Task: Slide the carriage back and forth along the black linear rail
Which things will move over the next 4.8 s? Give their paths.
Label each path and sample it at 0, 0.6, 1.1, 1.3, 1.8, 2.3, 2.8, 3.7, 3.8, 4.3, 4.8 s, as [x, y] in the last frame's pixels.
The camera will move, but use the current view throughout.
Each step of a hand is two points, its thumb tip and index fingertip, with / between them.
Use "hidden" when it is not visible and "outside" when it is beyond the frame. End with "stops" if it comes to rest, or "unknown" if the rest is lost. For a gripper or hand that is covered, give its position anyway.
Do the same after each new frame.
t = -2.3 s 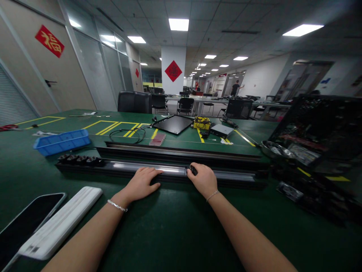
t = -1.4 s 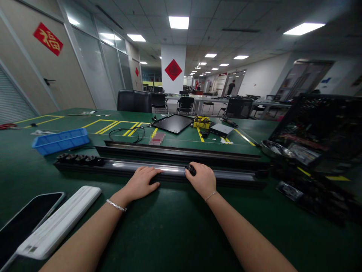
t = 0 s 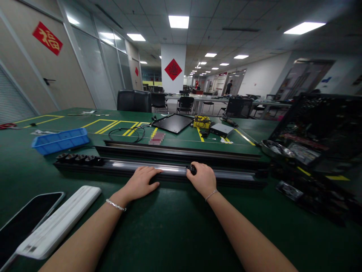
right hand: [189, 170]/[191, 167] [190, 170]/[192, 168] [190, 170]/[192, 168] [191, 170]/[192, 168] [192, 170]/[194, 168] [192, 169]/[195, 165] [193, 170]/[198, 163] [194, 170]/[198, 166] [194, 170]/[198, 167] [195, 170]/[198, 168] [194, 170]/[200, 168]

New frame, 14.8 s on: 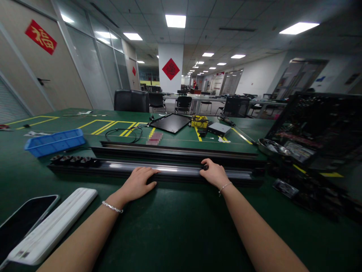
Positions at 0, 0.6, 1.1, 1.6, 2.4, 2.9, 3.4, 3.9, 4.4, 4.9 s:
small black rail carriage: [206, 166] [206, 166] [206, 166] [207, 166] [208, 166] [210, 167] [211, 166] [211, 167] [211, 171] [213, 171]
right hand: [203, 171]/[202, 165] [203, 171]/[202, 164] [203, 171]/[202, 164] [204, 171]/[203, 164] [204, 171]/[205, 165] [204, 171]/[207, 165] [207, 171]/[207, 164] [207, 171]/[207, 165] [209, 179]/[208, 164] [210, 185]/[205, 171]

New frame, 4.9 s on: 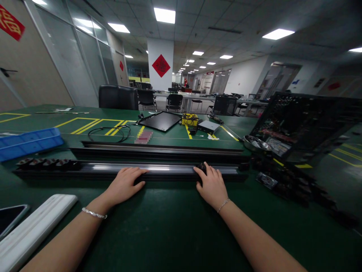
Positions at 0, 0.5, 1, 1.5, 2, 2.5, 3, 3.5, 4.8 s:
small black rail carriage: [203, 168] [203, 167] [204, 167] [204, 167] [205, 167] [206, 167] [207, 167] [208, 168] [210, 167]
right hand: [200, 182]/[195, 168] [202, 183]/[196, 168] [204, 183]/[196, 168] [204, 183]/[197, 168] [204, 182]/[198, 168] [204, 183]/[199, 168] [205, 183]/[199, 168] [207, 182]/[201, 168] [210, 178]/[202, 168]

